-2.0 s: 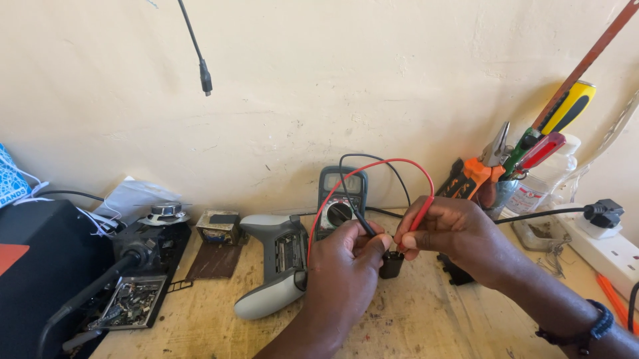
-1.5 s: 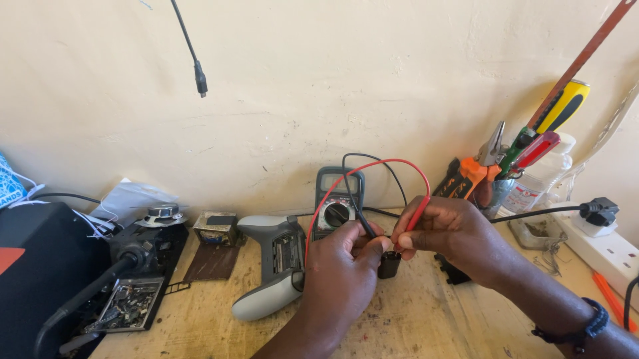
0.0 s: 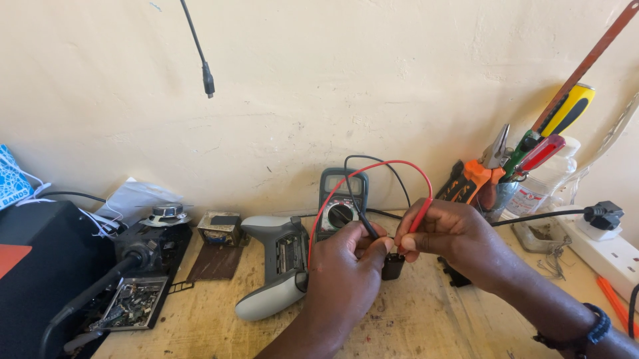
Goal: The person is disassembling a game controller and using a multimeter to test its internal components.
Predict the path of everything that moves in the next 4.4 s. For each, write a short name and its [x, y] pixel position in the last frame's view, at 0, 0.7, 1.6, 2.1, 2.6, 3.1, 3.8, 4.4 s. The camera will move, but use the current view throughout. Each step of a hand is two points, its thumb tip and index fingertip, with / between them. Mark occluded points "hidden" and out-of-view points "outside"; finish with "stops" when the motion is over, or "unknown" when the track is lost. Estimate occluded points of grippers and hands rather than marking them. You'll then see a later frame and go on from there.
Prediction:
red test probe: [417, 220] [414, 219] [414, 222] [414, 221] [414, 222] [414, 221] [364, 223] [410, 177]
black test probe: [370, 228] [368, 226] [372, 227] [372, 227] [371, 226] [371, 227] [389, 199] [404, 175]
left hand: [385, 241]/[388, 242] [386, 238]/[386, 239] [389, 239]/[389, 242] [389, 239]/[389, 242] [389, 239]/[389, 244] [389, 239]/[388, 244] [378, 219]/[382, 259] [349, 214]/[328, 235]
right hand: [401, 240]/[402, 242] [400, 236]/[401, 237] [399, 238]/[399, 240] [399, 238]/[399, 241] [399, 239]/[401, 242] [398, 238]/[399, 241] [380, 238]/[383, 238] [405, 190]/[397, 192]

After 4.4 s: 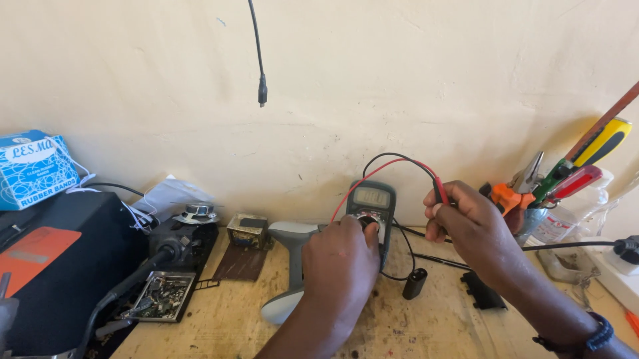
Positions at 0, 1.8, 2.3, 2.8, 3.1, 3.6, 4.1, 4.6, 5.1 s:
grey game controller: [293, 267] [293, 267] [293, 267] [293, 267] [293, 267] [326, 274] [352, 223] [368, 219] [369, 220]
digital multimeter: [368, 219] [187, 332] outside [168, 342] stops
red test probe: [442, 195] [217, 285] [175, 337] [215, 301] stops
black test probe: [436, 193] hidden hidden [219, 300] stops
black battery pack: [414, 283] [414, 283] [414, 283] [414, 283] [414, 283] [393, 248] stops
right hand: [434, 208]/[426, 209] [198, 292]/[199, 314] outside [245, 281]/[197, 253] [364, 233]/[351, 227] [377, 248]/[373, 242] [375, 232]/[374, 204] [396, 224]/[391, 192] [398, 226]/[392, 193]

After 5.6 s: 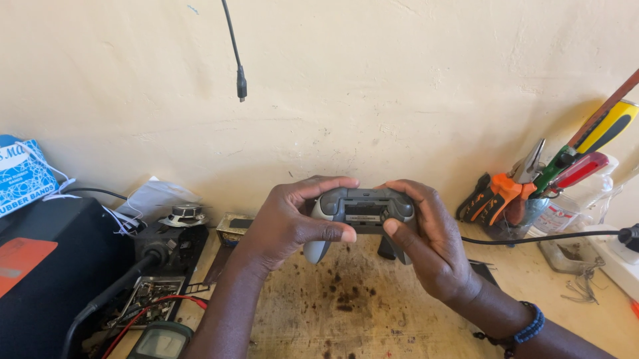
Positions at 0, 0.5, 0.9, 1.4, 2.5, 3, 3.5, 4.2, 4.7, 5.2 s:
grey game controller: [363, 213] [365, 210] [366, 210] [367, 205] [365, 206] [369, 202] [367, 201] [365, 202] [366, 204] [353, 206]
left hand: [353, 237]/[359, 187] [357, 236]/[358, 183] [357, 241]/[362, 188] [359, 220]/[361, 170] [355, 215]/[351, 167] [356, 223]/[351, 163] [357, 232]/[352, 167] [357, 227]/[353, 168] [357, 221]/[355, 172] [345, 213]/[341, 173]
right hand: [393, 222]/[387, 185] [389, 220]/[383, 181] [382, 219]/[381, 189] [379, 225]/[390, 190] [378, 241]/[376, 236] [393, 217]/[412, 201] [391, 222]/[414, 205] [391, 220]/[409, 203] [389, 217]/[405, 203] [393, 202]/[395, 212]

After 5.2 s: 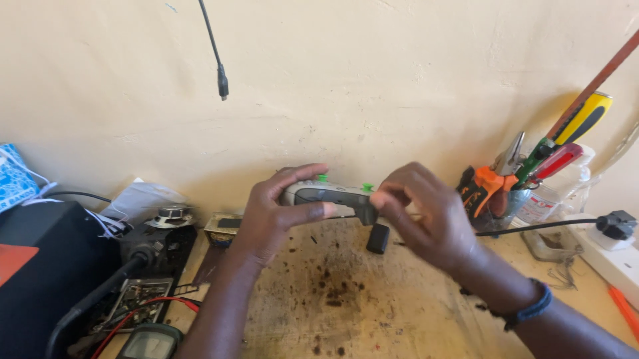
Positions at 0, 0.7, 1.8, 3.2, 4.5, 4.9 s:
grey game controller: [334, 200] [344, 211] [341, 221] [338, 219] stops
metal tweezers: hidden [412, 193] [409, 212] [390, 274] [398, 232] [392, 213]
left hand: [331, 209]/[327, 169] [341, 232]/[335, 179] [344, 249]/[338, 204] [337, 244]/[336, 203] [343, 244]/[338, 203] [344, 248]/[338, 204]
right hand: [378, 197]/[381, 206] [400, 196]/[414, 196] [370, 219]/[375, 216] [375, 249]/[360, 242] [366, 235]/[368, 226] [365, 224]/[363, 228]

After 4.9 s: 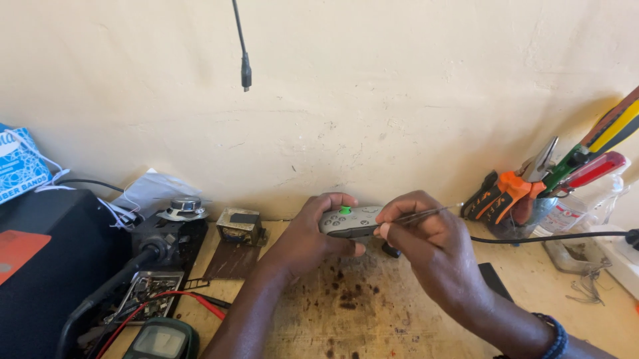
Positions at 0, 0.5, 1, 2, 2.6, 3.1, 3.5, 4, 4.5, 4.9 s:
metal tweezers: [414, 216] [417, 211] [412, 188] [417, 203] [448, 210] [432, 200] [418, 213] [422, 204] [404, 259] [397, 277]
left hand: [361, 250]/[355, 204] [362, 252]/[357, 204] [359, 255]/[357, 205] [359, 258]/[357, 205] [346, 206]/[351, 205] [356, 221]/[352, 210] [357, 223]/[353, 212] [358, 223]/[355, 218] stops
right hand: [385, 226]/[383, 230] [383, 225]/[380, 226] [383, 213]/[383, 213] [386, 221]/[384, 222] [404, 211]/[406, 209] [389, 202]/[395, 202] [383, 211]/[384, 208] [385, 205]/[389, 205] [382, 233]/[375, 228] [370, 236]/[372, 235]

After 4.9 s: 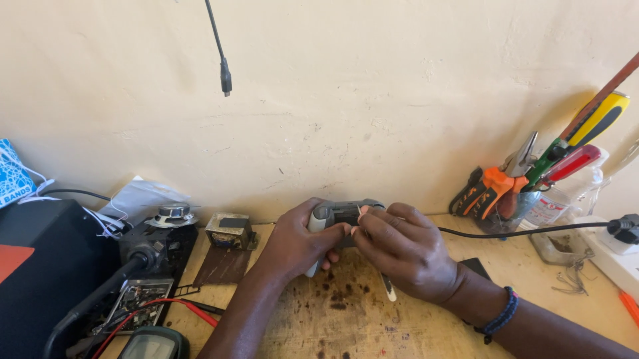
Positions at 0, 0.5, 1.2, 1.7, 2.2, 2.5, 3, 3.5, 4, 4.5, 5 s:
grey game controller: [346, 219] [352, 223] [340, 223] [335, 221] [351, 227] [355, 227] [357, 224] [358, 220] [355, 210] stops
metal tweezers: [384, 276] [395, 218] [387, 237] [369, 267] [404, 251] [411, 239] [423, 221] [427, 229] [428, 244] stops
left hand: [347, 224]/[344, 221] [349, 230]/[343, 219] [348, 229]/[343, 219] [346, 224]/[344, 220] [344, 226]/[341, 215] [344, 228]/[338, 212] [348, 223]/[343, 204] [347, 222]/[343, 198] [356, 225]/[349, 195] stops
right hand: [357, 236]/[359, 235] [356, 213]/[359, 211] [351, 219]/[343, 216] [356, 247]/[338, 231] [387, 226]/[357, 218] [382, 194]/[374, 190] [381, 197]/[374, 194] [387, 201]/[381, 190] [394, 221]/[385, 196] stops

